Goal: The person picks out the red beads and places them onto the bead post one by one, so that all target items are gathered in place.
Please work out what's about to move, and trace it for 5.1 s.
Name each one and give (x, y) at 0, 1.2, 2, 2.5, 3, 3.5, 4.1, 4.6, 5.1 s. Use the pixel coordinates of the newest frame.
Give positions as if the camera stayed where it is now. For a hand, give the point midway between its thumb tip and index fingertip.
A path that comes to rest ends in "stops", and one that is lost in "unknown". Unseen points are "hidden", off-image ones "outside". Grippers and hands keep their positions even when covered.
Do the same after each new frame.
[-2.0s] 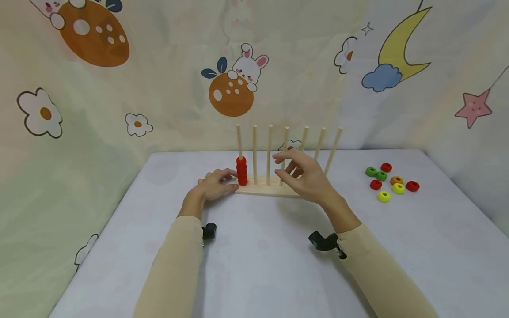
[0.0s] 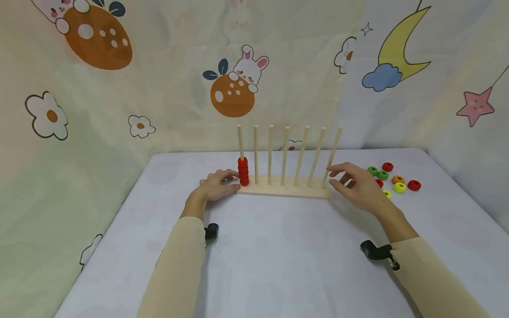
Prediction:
red bead: (379, 184) (379, 184) (379, 184) (365, 190) (364, 182) (366, 181) (358, 177) (350, 173) (342, 168)
right hand: (333, 177) (358, 176) (369, 179) (363, 190) (362, 183) (362, 184) (357, 181) (349, 178) (340, 172)

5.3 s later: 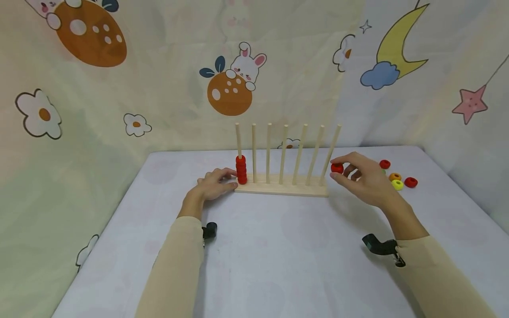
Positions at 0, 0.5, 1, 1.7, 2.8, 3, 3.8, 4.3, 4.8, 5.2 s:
red bead: (337, 168) (327, 169) (322, 164) (303, 166) (277, 159) (271, 159) (246, 145) (237, 126) stops
right hand: (335, 171) (325, 172) (319, 166) (300, 169) (273, 161) (267, 161) (243, 147) (234, 127) stops

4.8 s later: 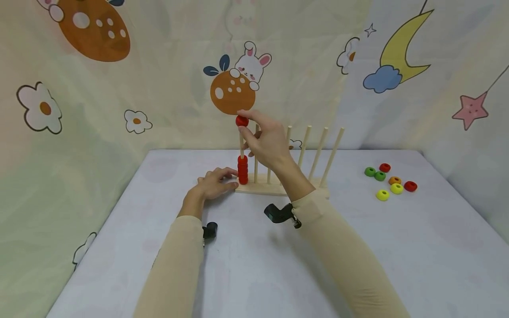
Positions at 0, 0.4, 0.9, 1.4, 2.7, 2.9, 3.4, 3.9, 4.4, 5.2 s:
red bead: (242, 121) (241, 124) (241, 154) stops
right hand: (238, 121) (237, 124) (236, 124) (242, 127) (282, 144) (293, 147) (319, 157) (343, 161) (350, 163) (376, 170)

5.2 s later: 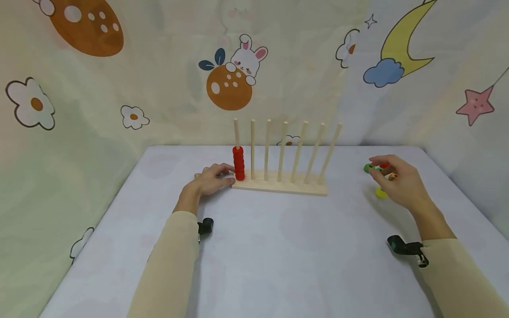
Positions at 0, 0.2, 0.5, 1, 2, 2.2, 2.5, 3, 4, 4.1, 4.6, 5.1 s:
red bead: (412, 183) (412, 183) (412, 183) (412, 183) (413, 192) (414, 190) (412, 185) (400, 172) (363, 161) (359, 158) (337, 161) (323, 159)
right hand: (374, 167) (381, 168) (395, 171) (409, 178) (415, 193) (414, 191) (412, 183) (396, 171) (361, 161) (359, 160) (337, 162) (322, 161)

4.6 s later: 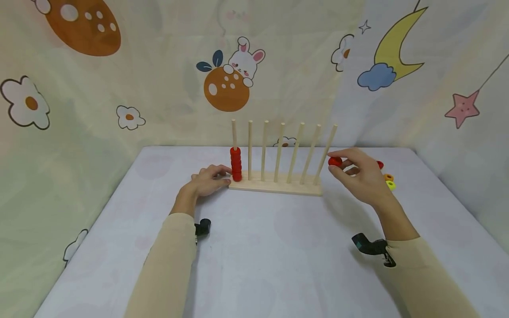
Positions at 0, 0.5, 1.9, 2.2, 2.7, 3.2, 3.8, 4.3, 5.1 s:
red bead: (335, 162) (322, 160) (277, 148) (270, 146) (257, 144) (246, 134) (236, 122) (235, 119) (234, 145)
right hand: (333, 163) (319, 162) (274, 149) (268, 148) (254, 146) (242, 136) (232, 121) (230, 120) (232, 133)

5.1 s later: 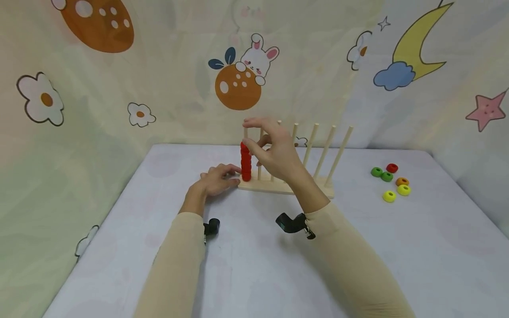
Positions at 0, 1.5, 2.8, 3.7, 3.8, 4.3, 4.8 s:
right hand: (245, 133) (307, 166) (374, 162) (393, 160) (392, 161) (396, 167) (398, 170)

